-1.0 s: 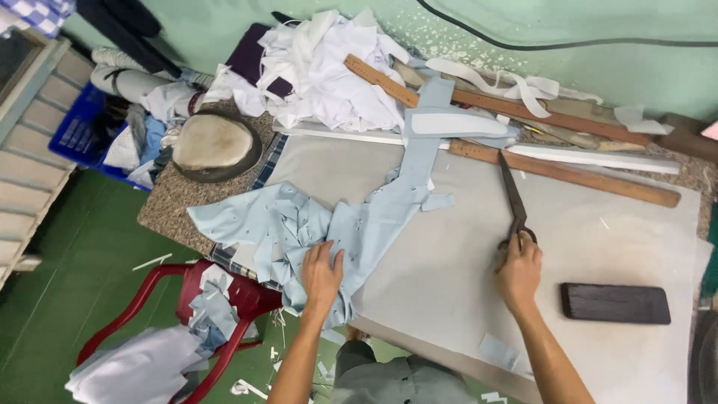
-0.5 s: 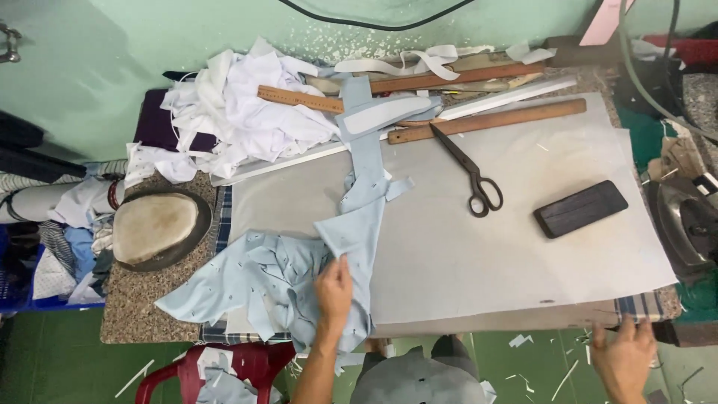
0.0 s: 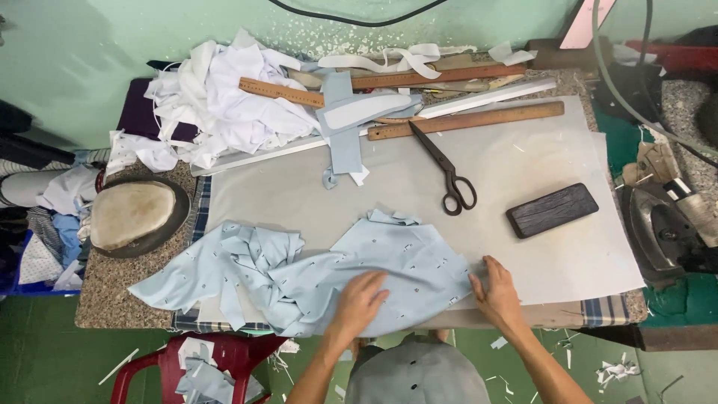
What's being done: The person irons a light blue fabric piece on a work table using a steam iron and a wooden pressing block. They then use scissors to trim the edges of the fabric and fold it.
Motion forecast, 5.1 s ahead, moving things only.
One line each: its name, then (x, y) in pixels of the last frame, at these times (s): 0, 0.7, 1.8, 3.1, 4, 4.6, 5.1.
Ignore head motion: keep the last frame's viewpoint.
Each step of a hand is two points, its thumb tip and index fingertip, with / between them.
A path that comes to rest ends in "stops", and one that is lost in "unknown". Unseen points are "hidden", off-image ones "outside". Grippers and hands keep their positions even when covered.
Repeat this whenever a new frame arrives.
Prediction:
large light blue patterned fabric: (320, 275) (297, 282) (137, 178) (187, 75) stops
blue rectangular fabric piece with white interfacing: (342, 135) (342, 135) (342, 135) (393, 253) (386, 279) (395, 279) (394, 283)
left hand: (385, 292)/(386, 273) (271, 270)/(220, 262) (114, 193)/(79, 166) (380, 253)/(377, 252) (384, 287)/(382, 288) (397, 277)/(389, 260) (398, 288)/(388, 269)
right hand: (471, 277)/(485, 258) (380, 301)/(393, 242) (287, 231)/(293, 223) (430, 250)/(438, 236) (428, 237)/(435, 211) (434, 281)/(447, 263) (421, 230)/(425, 205)

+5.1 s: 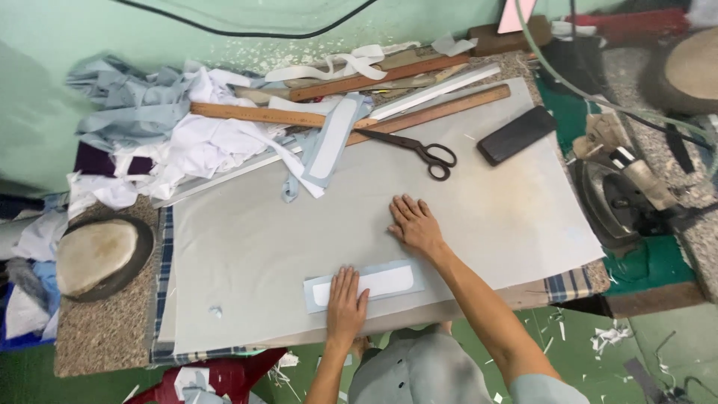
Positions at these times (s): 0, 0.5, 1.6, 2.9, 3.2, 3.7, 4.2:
blue rectangular fabric piece with white interfacing: (365, 285) (369, 282) (357, 282) (359, 280) (356, 280) (355, 286) (340, 294)
steam iron: (617, 196) (617, 196) (617, 196) (617, 196) (620, 189) (619, 203) (368, 264)
left hand: (368, 290)/(357, 272) (372, 287)/(365, 268) (356, 308)/(347, 288) (436, 284)/(419, 255) (442, 299)/(427, 271) (344, 316)/(322, 296) (214, 327)/(201, 318)
right hand: (389, 227)/(390, 203) (630, 306)/(662, 315) (383, 289)/(385, 274) (643, 223)/(676, 191) (636, 178)/(646, 160) (614, 184)/(639, 190) (342, 269)/(355, 250)

